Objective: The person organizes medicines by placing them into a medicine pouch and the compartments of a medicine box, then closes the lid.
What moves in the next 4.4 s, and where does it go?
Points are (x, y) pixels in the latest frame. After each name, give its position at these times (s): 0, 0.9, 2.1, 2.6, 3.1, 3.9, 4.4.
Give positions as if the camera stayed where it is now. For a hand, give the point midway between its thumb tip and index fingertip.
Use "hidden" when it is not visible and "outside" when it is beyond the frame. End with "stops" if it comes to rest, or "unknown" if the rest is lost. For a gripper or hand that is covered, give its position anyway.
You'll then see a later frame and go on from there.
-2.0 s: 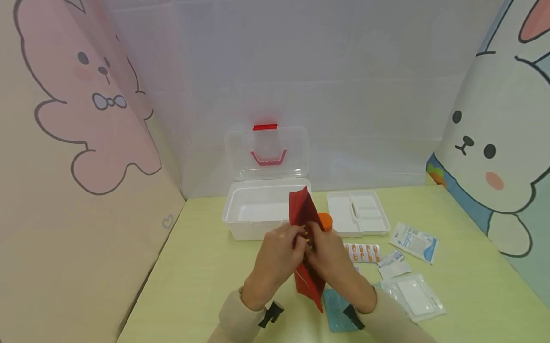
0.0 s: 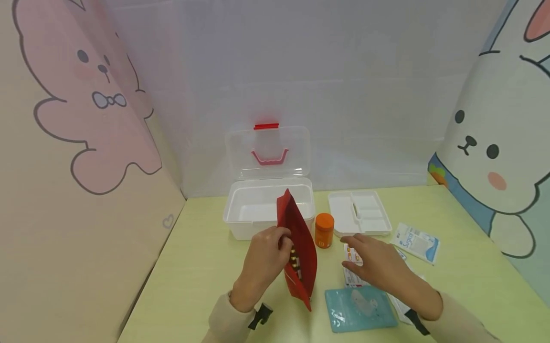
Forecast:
teal flat packet: (360, 309) (360, 309) (360, 307) (357, 295) (362, 269) (339, 235) (324, 240)
right hand: (341, 255) (352, 297) (354, 296) (360, 284) (369, 260) (354, 237) (338, 243)

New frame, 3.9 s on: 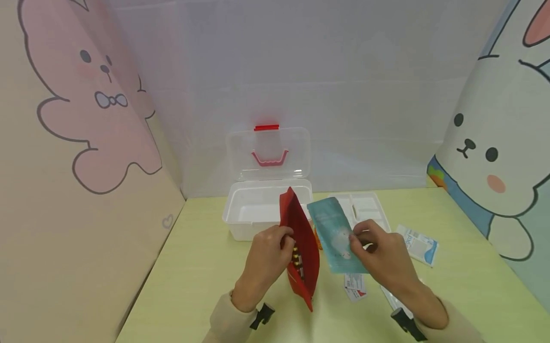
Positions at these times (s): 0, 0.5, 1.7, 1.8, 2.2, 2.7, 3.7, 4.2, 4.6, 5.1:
teal flat packet: (338, 235) (325, 241) (310, 240) (310, 241) (306, 242) (308, 241) (303, 253) stops
left hand: (290, 236) (294, 237) (306, 242) (306, 242) (301, 242) (298, 240) (292, 240) stops
right hand: (353, 238) (337, 244) (314, 249) (313, 249) (311, 254) (312, 250) (347, 232) (357, 243) (358, 246) (358, 250)

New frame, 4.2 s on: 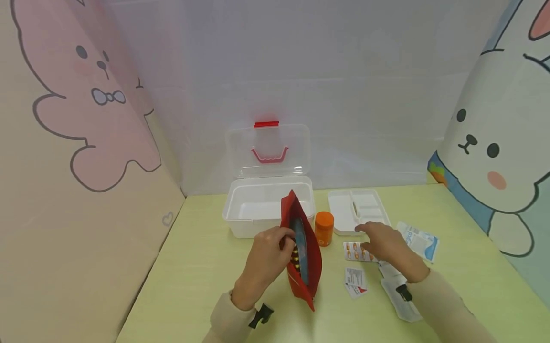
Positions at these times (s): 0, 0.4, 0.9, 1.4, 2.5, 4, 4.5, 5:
teal flat packet: (302, 250) (302, 251) (301, 251) (301, 250) (299, 252) (306, 255) (314, 271) (311, 221)
blister pack of orange and white capsules: (360, 252) (360, 252) (357, 252) (355, 250) (355, 236) (317, 238) (309, 239) hidden
left hand: (291, 238) (291, 238) (291, 238) (290, 238) (288, 240) (294, 234) (299, 234) (304, 233)
right hand: (358, 240) (359, 243) (359, 248) (361, 252) (360, 233) (320, 227) (310, 230) (305, 237)

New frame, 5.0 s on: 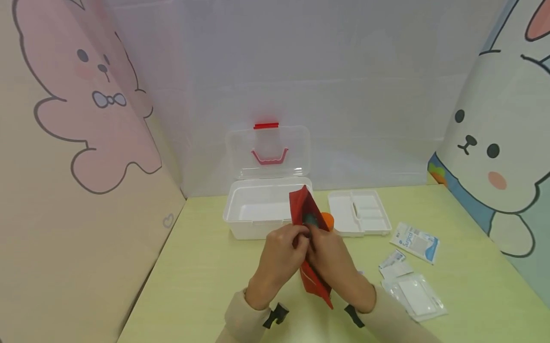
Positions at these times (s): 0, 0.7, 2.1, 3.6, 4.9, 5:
red zippered medicine pouch: (310, 246) (307, 246) (299, 247) (298, 247) (303, 250) (303, 250)
teal flat packet: (311, 222) (309, 227) (302, 250) (302, 250) (308, 269) (307, 269)
orange medicine bottle: (327, 223) (327, 223) (327, 223) (335, 210) (311, 236) (311, 236)
left hand: (304, 235) (301, 236) (288, 234) (286, 234) (292, 234) (291, 234)
right hand: (306, 238) (305, 247) (329, 219) (338, 200) (316, 219) (315, 220)

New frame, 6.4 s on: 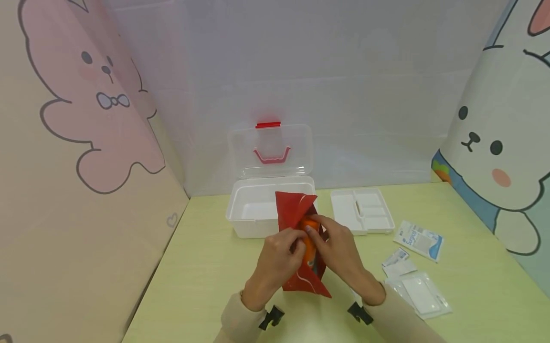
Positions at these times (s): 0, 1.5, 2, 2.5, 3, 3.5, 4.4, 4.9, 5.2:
red zippered medicine pouch: (302, 244) (309, 249) (312, 248) (317, 251) (318, 255) (318, 268) (316, 261) (316, 251) (322, 236)
teal flat packet: hidden (317, 266) (322, 267) (327, 261) (331, 262) (337, 279) (338, 298) (328, 292) (330, 279)
blister pack of orange and white capsules: hidden hidden hidden (320, 260) (322, 267) (323, 285) (329, 291) (325, 282) (325, 270)
orange medicine bottle: (309, 240) hidden (309, 260) (311, 252) (310, 254) (313, 266) (317, 268) (317, 257) (323, 243)
left hand: (304, 240) (311, 248) (305, 242) (304, 240) (300, 237) (297, 238) (295, 233) (293, 218) (282, 215)
right hand: (306, 226) (306, 237) (308, 234) (323, 224) (342, 213) (334, 217) (341, 208) (352, 202) (369, 193)

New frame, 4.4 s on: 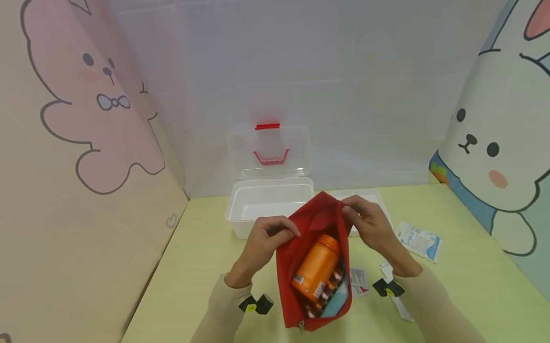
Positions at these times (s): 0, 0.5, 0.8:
red zippered medicine pouch: (315, 261) (315, 251) (321, 236)
teal flat packet: (336, 297) (327, 292) (329, 279)
blister pack of orange and white capsules: (327, 291) (323, 281) (324, 270)
orange medicine bottle: (316, 268) (316, 258) (322, 244)
left hand: (294, 234) (292, 218) (281, 216)
right hand: (340, 209) (351, 203) (367, 194)

